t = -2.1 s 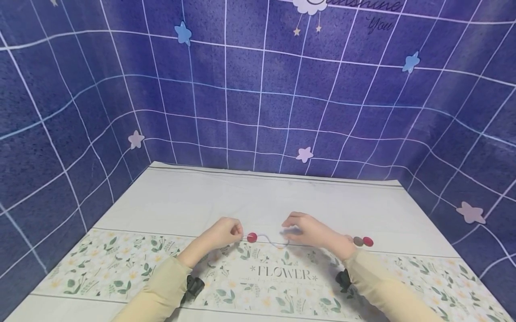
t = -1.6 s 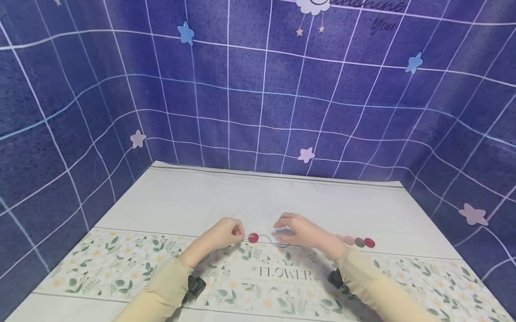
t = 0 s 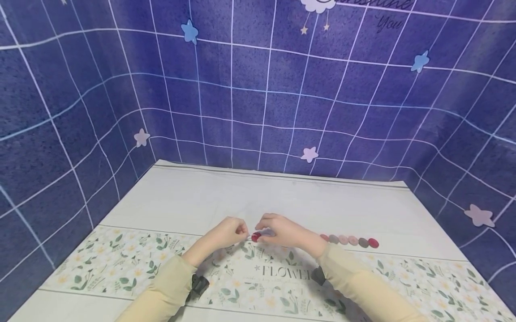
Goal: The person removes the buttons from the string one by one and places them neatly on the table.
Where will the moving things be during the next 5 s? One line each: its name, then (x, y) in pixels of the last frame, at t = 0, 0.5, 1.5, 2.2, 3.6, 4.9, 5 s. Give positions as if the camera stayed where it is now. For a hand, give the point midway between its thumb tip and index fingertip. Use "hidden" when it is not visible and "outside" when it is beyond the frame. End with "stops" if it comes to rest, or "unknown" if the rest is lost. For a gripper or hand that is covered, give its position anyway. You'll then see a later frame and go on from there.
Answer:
red button: (256, 236) (256, 236) (256, 237) (256, 236) (263, 236) (271, 236) (272, 236)

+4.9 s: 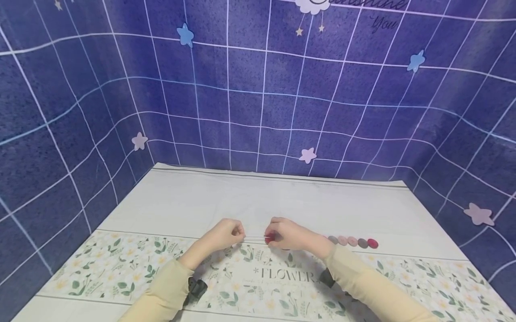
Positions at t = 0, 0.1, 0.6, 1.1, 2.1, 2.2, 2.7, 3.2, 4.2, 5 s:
red button: (269, 238) (270, 238) (272, 237) (276, 238) (282, 239) (282, 239) (286, 238) (290, 237) (297, 236) (302, 235)
thin white string: (256, 238) (257, 238) (257, 237) (260, 237) (262, 237) (262, 237) (264, 236) (266, 236) (269, 235) (270, 234)
right hand: (261, 241) (262, 241) (265, 240) (268, 240) (274, 241) (275, 241) (278, 241) (282, 240) (289, 239) (293, 237)

